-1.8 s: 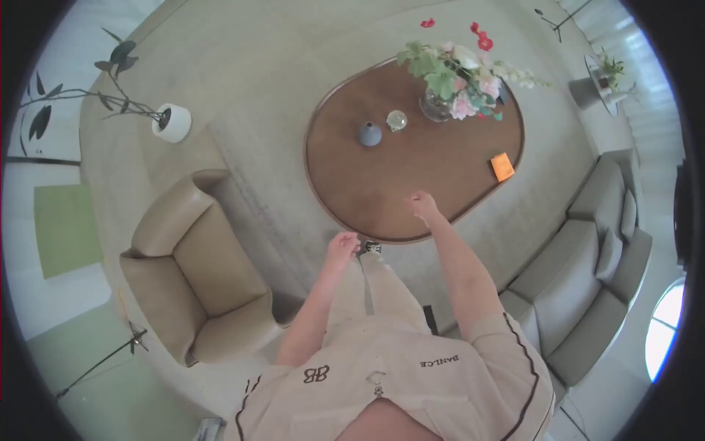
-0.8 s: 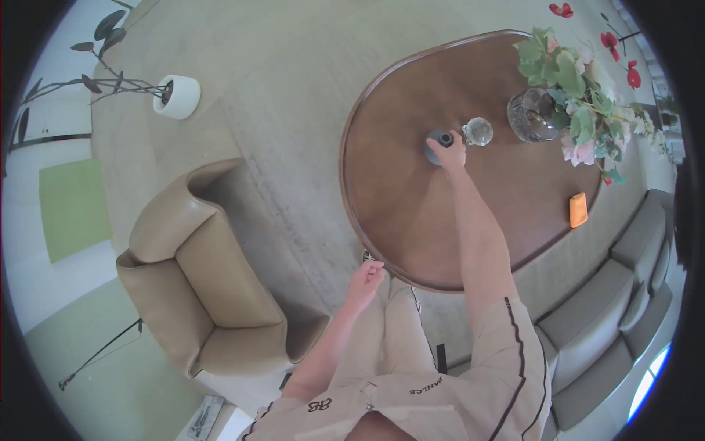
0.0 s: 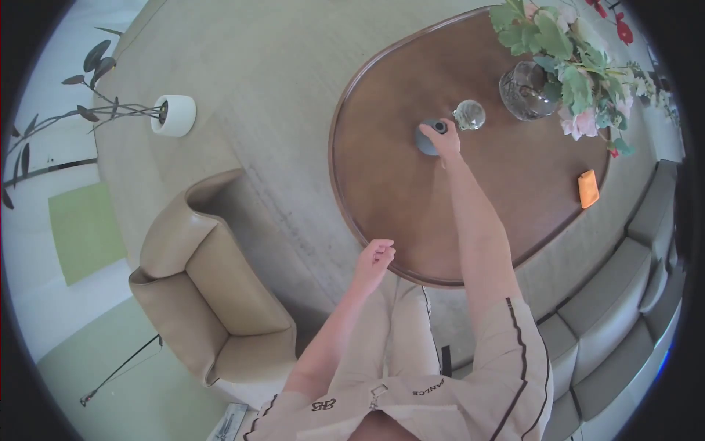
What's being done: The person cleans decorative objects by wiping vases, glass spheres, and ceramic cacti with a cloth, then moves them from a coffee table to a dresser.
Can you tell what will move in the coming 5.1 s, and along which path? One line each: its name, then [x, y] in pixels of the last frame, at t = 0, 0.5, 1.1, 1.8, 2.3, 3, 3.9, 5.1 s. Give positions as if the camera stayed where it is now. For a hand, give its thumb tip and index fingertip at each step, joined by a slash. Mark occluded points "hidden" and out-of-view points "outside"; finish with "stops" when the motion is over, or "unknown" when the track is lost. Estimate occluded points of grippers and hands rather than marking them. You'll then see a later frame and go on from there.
gray ceramic vase: [433, 137] [426, 144] [442, 245] [501, 260] [537, 236] [514, 389] outside outside
orange cloth: [588, 189] [588, 189] [588, 189] [585, 186] [590, 206] [601, 427] hidden outside
left hand: [393, 248]/[394, 246] [404, 221]/[390, 199] [492, 303]/[473, 222] [564, 270]/[532, 226] [596, 238]/[574, 215] unknown
right hand: [422, 125]/[440, 121] [455, 125]/[430, 123] [552, 254]/[505, 238] [576, 205]/[575, 200] [605, 217]/[603, 218] unknown

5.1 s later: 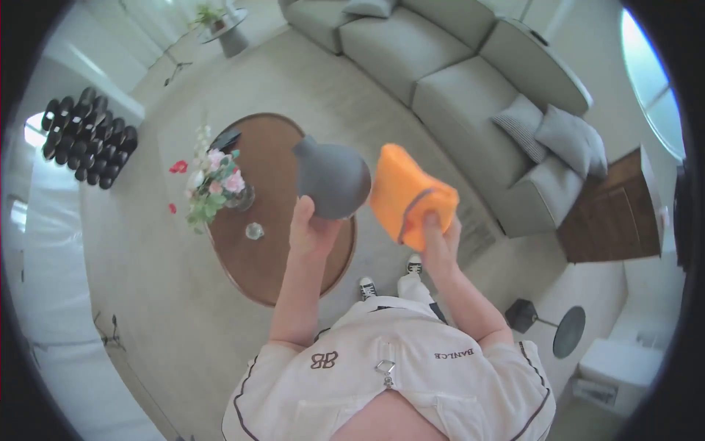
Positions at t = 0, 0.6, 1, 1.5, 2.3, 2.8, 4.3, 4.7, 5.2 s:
gray ceramic vase: [333, 181] [556, 212] [605, 231] [624, 266] [609, 245] [621, 298] [633, 323] [638, 325] [644, 310]
orange cloth: [410, 196] [576, 223] [614, 250] [633, 283] [624, 268] [629, 318] [634, 339] [636, 344] [644, 323]
left hand: [308, 194]/[326, 159] [552, 234]/[549, 177] [604, 253]/[600, 201] [618, 274]/[631, 239] [607, 271]/[614, 252] [625, 291]/[623, 295] [634, 325]/[632, 323] [641, 320]/[637, 325] [643, 318]/[642, 313]
right hand: [418, 214]/[411, 194] [577, 234]/[563, 212] [612, 256]/[608, 237] [624, 282]/[634, 274] [621, 274]/[623, 260] [634, 329]/[630, 324] [637, 333]/[634, 337] [641, 333]/[638, 341] [644, 323]/[649, 322]

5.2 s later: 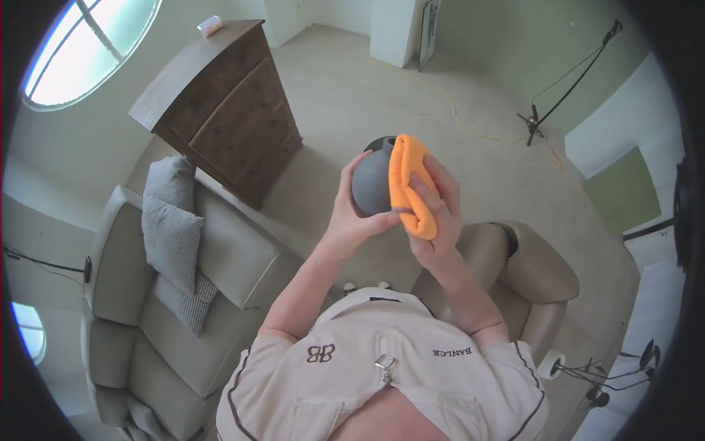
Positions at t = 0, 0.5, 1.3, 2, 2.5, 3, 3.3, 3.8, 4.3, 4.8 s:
gray ceramic vase: [373, 181] [392, 180] [304, 188] [247, 71] [213, 60] [177, 50] [171, 54] [174, 49] [176, 54] [174, 58]
orange cloth: [411, 185] [341, 233] [334, 127] [293, 56] [243, 48] [196, 38] [207, 26] [224, 32] stops
left hand: [403, 214]/[375, 155] [370, 187]/[374, 167] [307, 228]/[296, 145] [253, 79]/[243, 68] [223, 61]/[200, 64] [189, 51]/[169, 49] [179, 53]/[164, 54] [182, 46]/[166, 53] [184, 52]/[167, 55] [181, 54]/[166, 59]
right hand: [416, 207]/[412, 175] [363, 252]/[328, 236] [346, 143]/[346, 107] [296, 55]/[294, 57] [241, 45]/[239, 51] [193, 36]/[190, 38] [220, 27]/[203, 21] [206, 29]/[203, 27] [187, 50]/[177, 50] [189, 49]/[186, 52]

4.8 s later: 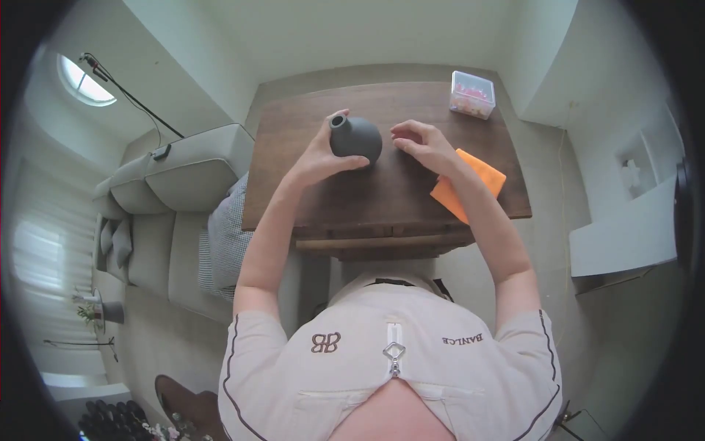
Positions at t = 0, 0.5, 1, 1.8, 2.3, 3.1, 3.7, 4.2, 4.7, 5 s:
gray ceramic vase: [355, 140] [370, 107] [375, 106] [369, 108] [376, 103] [389, 104] [397, 107] [388, 115] stops
orange cloth: [469, 185] [469, 185] [469, 185] [469, 185] [469, 185] [469, 185] [469, 185] [469, 185] [486, 175] [416, 182]
left hand: [366, 159]/[348, 115] [383, 123]/[363, 92] [389, 122]/[367, 93] [379, 122]/[358, 91] [389, 123]/[367, 87] [403, 121]/[378, 88] [406, 124]/[387, 90] [397, 125]/[378, 98] [366, 137]/[350, 119] [441, 223]/[423, 177]
right hand: [397, 140]/[391, 134] [413, 124]/[410, 123] [429, 113]/[425, 113] [460, 114]/[469, 78] [464, 110]/[474, 77] [457, 142]/[463, 115] [458, 144]/[462, 135] [457, 191]/[464, 162] [494, 183]/[491, 173] [444, 178]/[432, 176]

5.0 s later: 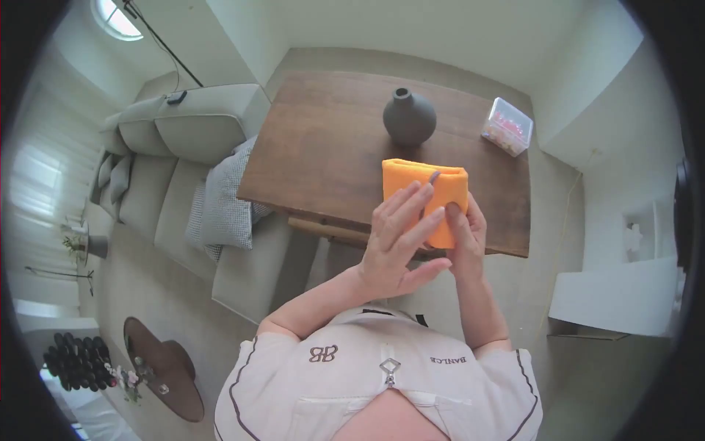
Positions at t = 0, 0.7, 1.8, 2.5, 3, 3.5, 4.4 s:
orange cloth: [425, 196] [253, 272] [250, 267] stops
left hand: [441, 252]/[435, 202] [233, 280]/[240, 267] [338, 414]/[340, 418] [251, 423]/[256, 422] [251, 430]/[257, 429] [227, 435]/[233, 434] [180, 425]/[183, 424]
right hand: [456, 204]/[444, 196] [252, 291]/[248, 263] [286, 277]/[289, 277] [230, 319]/[232, 316] [205, 336]/[201, 336] [166, 381]/[168, 380] [160, 394]/[159, 388]

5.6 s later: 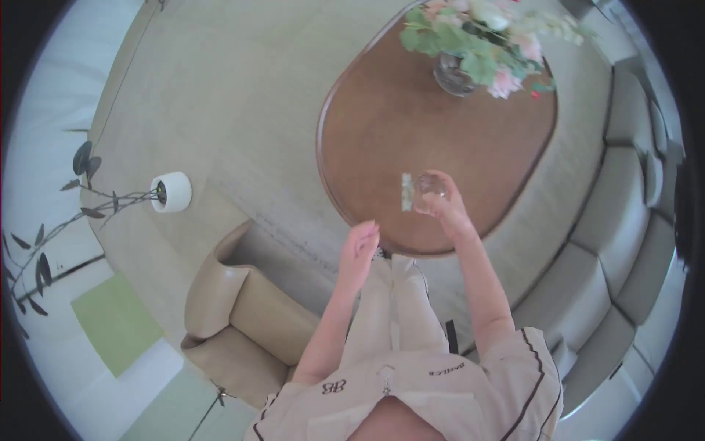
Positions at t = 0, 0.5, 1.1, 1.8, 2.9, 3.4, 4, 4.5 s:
orange cloth: [499, 421] [499, 421] [499, 421] [499, 421] [499, 421] [496, 420] outside outside
clear glass sphere: [423, 193] [461, 327] [532, 433] [544, 439] outside outside outside outside
left hand: [375, 235]/[373, 226] [448, 305]/[464, 288] [555, 415]/[553, 421] [555, 438]/outside outside outside outside outside
right hand: [426, 192]/[431, 173] [451, 362]/[491, 322] outside/[559, 440] outside [490, 439]/[485, 435] [491, 423]/[483, 420] outside outside

